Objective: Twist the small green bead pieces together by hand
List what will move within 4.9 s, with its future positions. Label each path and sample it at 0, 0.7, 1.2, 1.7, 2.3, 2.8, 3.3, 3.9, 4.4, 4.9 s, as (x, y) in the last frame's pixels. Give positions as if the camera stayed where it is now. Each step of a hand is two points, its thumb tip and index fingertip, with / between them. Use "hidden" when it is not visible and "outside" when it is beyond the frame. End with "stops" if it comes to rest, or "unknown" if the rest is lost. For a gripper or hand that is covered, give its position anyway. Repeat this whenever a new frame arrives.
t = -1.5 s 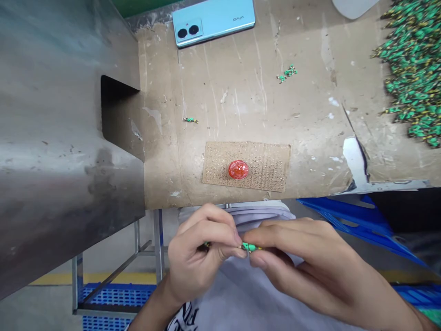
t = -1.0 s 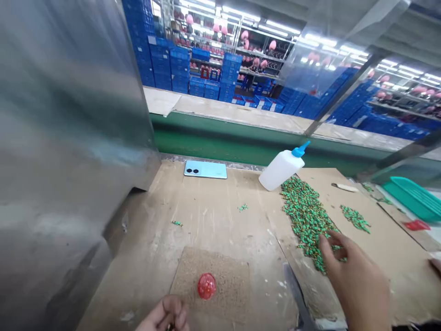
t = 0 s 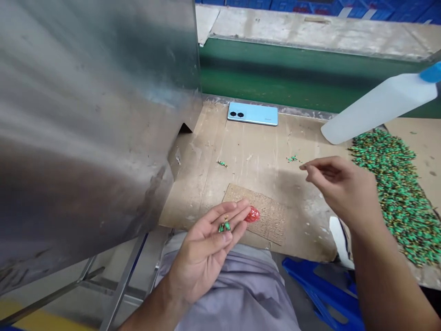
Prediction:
small bunch of green bead pieces: (224, 226) (230, 248) (232, 245) (231, 245) (233, 240) hidden hidden hidden hidden hidden
tiny green bead part: (302, 165) (255, 241) (255, 246) (255, 248) (256, 237) (256, 210) (254, 211) (251, 214) (286, 216) (288, 231)
left hand: (235, 233)/(236, 206) (256, 239)/(259, 254) (256, 243)/(258, 254) (250, 248)/(252, 260) (246, 238)/(252, 248) (232, 231)/(242, 221) (233, 234)/(242, 221) (234, 234)/(242, 221) (234, 237)/(243, 225) (258, 250)/(267, 236)
right hand: (307, 168)/(304, 169) (259, 248)/(255, 246) (261, 251)/(256, 251) (261, 251)/(256, 252) (263, 238)/(262, 244) (260, 212)/(256, 214) (260, 212)/(257, 218) (257, 213)/(257, 222) (291, 221)/(288, 224) (294, 233)/(291, 237)

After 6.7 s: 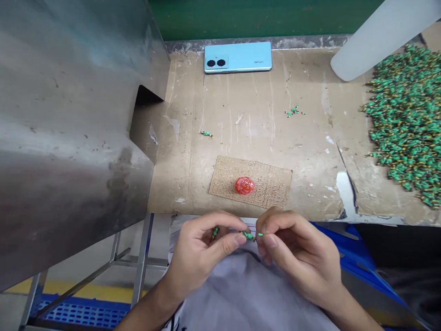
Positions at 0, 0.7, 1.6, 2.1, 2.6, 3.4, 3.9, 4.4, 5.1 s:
small bunch of green bead pieces: (215, 232) hidden hidden (229, 244) hidden hidden hidden (225, 248) (229, 253)
tiny green bead part: (260, 234) hidden hidden hidden hidden hidden (270, 257) hidden hidden
green and gold bead piece: (248, 236) (254, 247) (258, 257) (260, 259) (262, 263) (263, 262) (266, 262) (261, 260) (267, 270)
left hand: (246, 234)/(249, 229) (254, 241)/(258, 246) (258, 254)/(258, 256) (262, 260)/(262, 257) (257, 260)/(260, 262) (272, 271)/(263, 260) (269, 266)/(266, 262) (259, 260)/(264, 252) (271, 270)/(270, 267)
right hand: (262, 236)/(265, 239) (252, 241)/(257, 249) (256, 250)/(260, 264) (257, 262)/(265, 270) (259, 271)/(264, 274) (269, 272)/(265, 283) (271, 264)/(273, 269) (263, 263)/(269, 273) (266, 262)/(271, 276)

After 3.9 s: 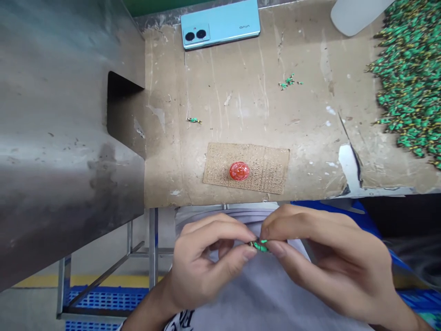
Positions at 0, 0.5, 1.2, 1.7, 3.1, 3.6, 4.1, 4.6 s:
green and gold bead piece: (259, 246) (255, 245) (261, 254) (259, 257) (263, 260) (255, 251) stops
left hand: (262, 251)/(260, 247) (253, 245)/(257, 237) (264, 254)/(264, 252) (263, 254)/(261, 252) (264, 264)/(262, 263) (250, 253)/(265, 251) (246, 250)/(253, 261) (244, 247)/(249, 265)
right hand: (264, 248)/(265, 254) (257, 247)/(263, 257) (261, 246)/(266, 260) (256, 249)/(264, 261) (262, 272)/(258, 272) (286, 269)/(256, 267) (260, 258)/(251, 261) (249, 255)/(247, 250)

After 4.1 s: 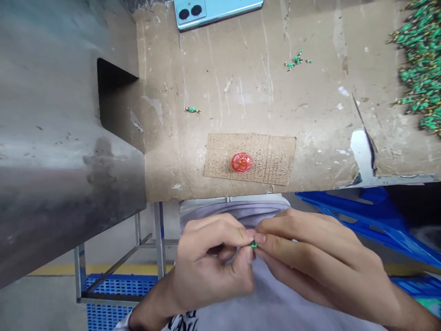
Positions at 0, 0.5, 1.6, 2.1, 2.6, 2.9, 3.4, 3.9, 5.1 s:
small bunch of green bead pieces: hidden hidden hidden (223, 239) (226, 241) (227, 238) (221, 238) hidden (223, 225)
green and gold bead piece: (254, 245) (257, 246) (261, 240) (253, 236) (254, 239) (251, 236) (259, 239) (260, 244) (270, 227)
left hand: (249, 243)/(257, 255) (248, 240)/(253, 258) (258, 240)/(260, 245) (260, 240)/(241, 248) (255, 238)/(237, 247) (258, 236)/(235, 244) (257, 241)/(258, 243) (263, 249)/(257, 255) (252, 239)/(248, 231)
right hand: (264, 251)/(255, 254) (253, 248)/(251, 243) (262, 246)/(258, 263) (253, 239)/(249, 258) (252, 243)/(267, 273) (250, 240)/(257, 263) (253, 243)/(251, 265) (256, 247)/(256, 270) (269, 240)/(273, 269)

